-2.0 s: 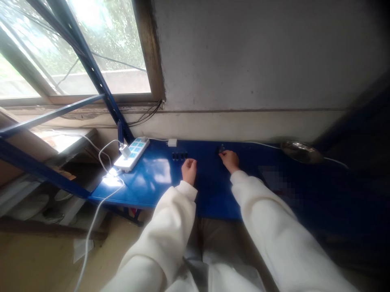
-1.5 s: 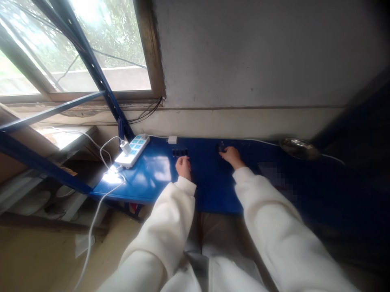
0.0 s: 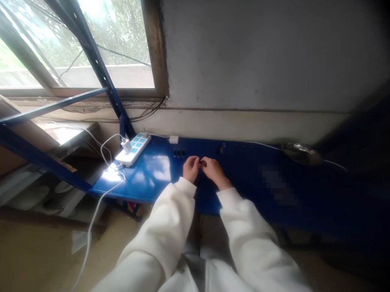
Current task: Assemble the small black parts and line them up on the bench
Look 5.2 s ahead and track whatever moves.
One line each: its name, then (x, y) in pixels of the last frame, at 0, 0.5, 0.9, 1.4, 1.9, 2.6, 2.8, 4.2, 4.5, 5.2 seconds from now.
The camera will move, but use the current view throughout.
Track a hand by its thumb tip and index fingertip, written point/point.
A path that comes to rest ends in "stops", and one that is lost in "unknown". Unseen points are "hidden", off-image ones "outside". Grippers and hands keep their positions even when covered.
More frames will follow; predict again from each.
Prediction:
small black part: (200, 163) (204, 161) (202, 161) (197, 160) (192, 161) (199, 161) (200, 161) (219, 153) stops
small silver screw: hidden hidden (208, 161) (203, 160) (202, 159) (203, 161) (203, 161) (222, 152) stops
left hand: (200, 158)/(199, 158) (202, 159)/(201, 160) (198, 157)/(198, 160) (194, 155)/(194, 157) (190, 154)/(190, 157) (197, 157)/(198, 160) stops
right hand: (201, 164)/(199, 164) (210, 158)/(208, 158) (211, 158)/(209, 158) (204, 160)/(204, 160) (205, 160)/(204, 163) (199, 166)/(198, 164) (198, 167)/(198, 165) (220, 157)/(219, 156) stops

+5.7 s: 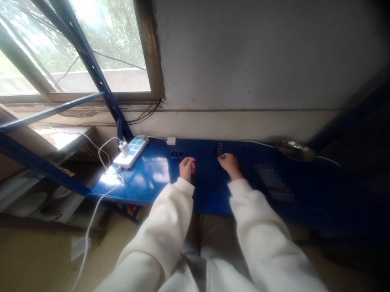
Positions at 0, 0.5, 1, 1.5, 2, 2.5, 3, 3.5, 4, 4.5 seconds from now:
small black part: (181, 154) (184, 155) (187, 157) (189, 158) (197, 162) (195, 162) (215, 158) stops
small silver screw: hidden hidden hidden hidden hidden (198, 164) (225, 159) (221, 158) stops
left hand: (193, 158)/(195, 161) (189, 161)/(180, 147) (185, 157)/(179, 145) (188, 155)/(189, 156) (194, 158)/(195, 161) (195, 159)/(193, 159) (215, 160)/(214, 158) (215, 159)/(214, 158) (215, 158)/(213, 159) (204, 155)/(202, 151)
right hand: (218, 158)/(218, 159) (207, 160)/(205, 161) (206, 161)/(204, 161) (205, 160)/(204, 162) (203, 161)/(203, 167) (201, 164)/(198, 164) (223, 160)/(223, 161) (220, 158)/(220, 159) (219, 159)/(220, 158) (220, 162)/(223, 160)

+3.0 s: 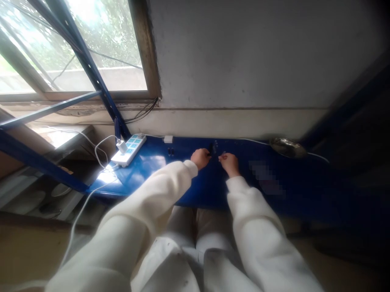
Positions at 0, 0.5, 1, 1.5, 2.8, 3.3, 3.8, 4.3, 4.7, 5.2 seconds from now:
small black part: (172, 152) (172, 152) (172, 152) (172, 152) hidden (194, 155) (195, 160) (194, 161) stops
left hand: (210, 158)/(209, 155) (211, 156)/(210, 155) (210, 156)/(209, 156) (200, 152)/(198, 149) (177, 151)/(178, 151) (196, 154)/(195, 153) (194, 158)/(193, 158) (192, 156)/(192, 158) (191, 155)/(190, 161) (189, 155)/(187, 163)
right hand: (219, 157)/(218, 158) (215, 156)/(215, 157) (215, 157)/(215, 156) (215, 160)/(218, 157) (199, 159)/(198, 157) (205, 156)/(203, 163) (202, 158)/(201, 165) (200, 159)/(199, 164) stops

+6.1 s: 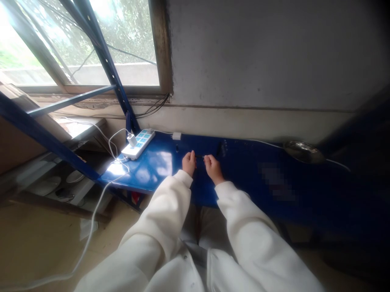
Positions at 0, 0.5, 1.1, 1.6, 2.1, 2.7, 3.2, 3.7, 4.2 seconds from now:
small black part: (197, 157) (197, 155) (196, 153) (195, 154) (215, 156) (218, 156) stops
small silver screw: (202, 157) (205, 155) (203, 156) (203, 155) (223, 157) stops
left hand: (195, 151)/(194, 160) (197, 151)/(197, 155) (199, 152)/(198, 153) (196, 151)/(194, 153) (215, 158)/(213, 157) (218, 158)/(217, 157) (218, 159)/(214, 158) (187, 140)/(185, 133) (180, 145)/(179, 148)
right hand: (206, 157)/(204, 162) (209, 156)/(207, 160) (205, 157)/(204, 158) (206, 159)/(205, 159) (223, 158)/(223, 159) (224, 158)/(224, 159) (224, 160)/(224, 159) (226, 157)/(230, 156) (232, 154)/(233, 154)

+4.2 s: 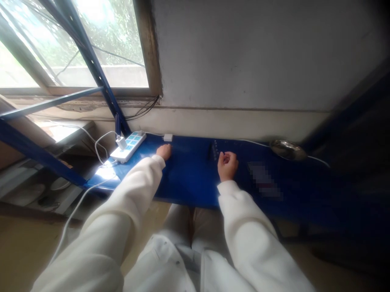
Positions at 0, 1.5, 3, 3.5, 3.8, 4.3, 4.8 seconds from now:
small black part: hidden (181, 154) (208, 161) (208, 162) (208, 160) (183, 152) (183, 154)
small silver screw: hidden (187, 156) (214, 163) (214, 164) (213, 163) (201, 151) (190, 159)
left hand: (172, 147)/(171, 150) (180, 150)/(179, 154) (210, 162)/(207, 162) (211, 164)/(206, 155) (208, 162)/(210, 158) (183, 153)/(182, 151) (182, 156)/(183, 152)
right hand: (221, 154)/(223, 155) (188, 155)/(188, 159) (215, 163)/(216, 164) (215, 164)/(217, 164) (215, 163)/(217, 164) (201, 158)/(199, 159) (191, 162)/(191, 164)

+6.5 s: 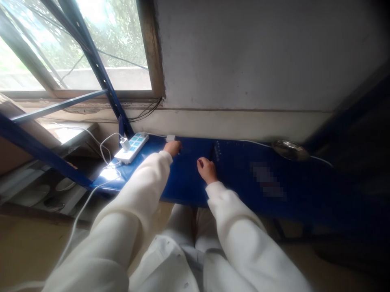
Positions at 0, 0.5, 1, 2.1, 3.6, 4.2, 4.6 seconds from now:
left hand: (181, 146)/(180, 147) (179, 148)/(179, 149) (179, 149)/(178, 149) (209, 159)/(212, 154) (207, 161)/(209, 153) (206, 161)/(207, 160) (206, 161)/(206, 159)
right hand: (199, 162)/(197, 162) (200, 161)/(197, 163) (200, 161)/(198, 163) (218, 161)/(219, 160) (208, 160)/(208, 162) stops

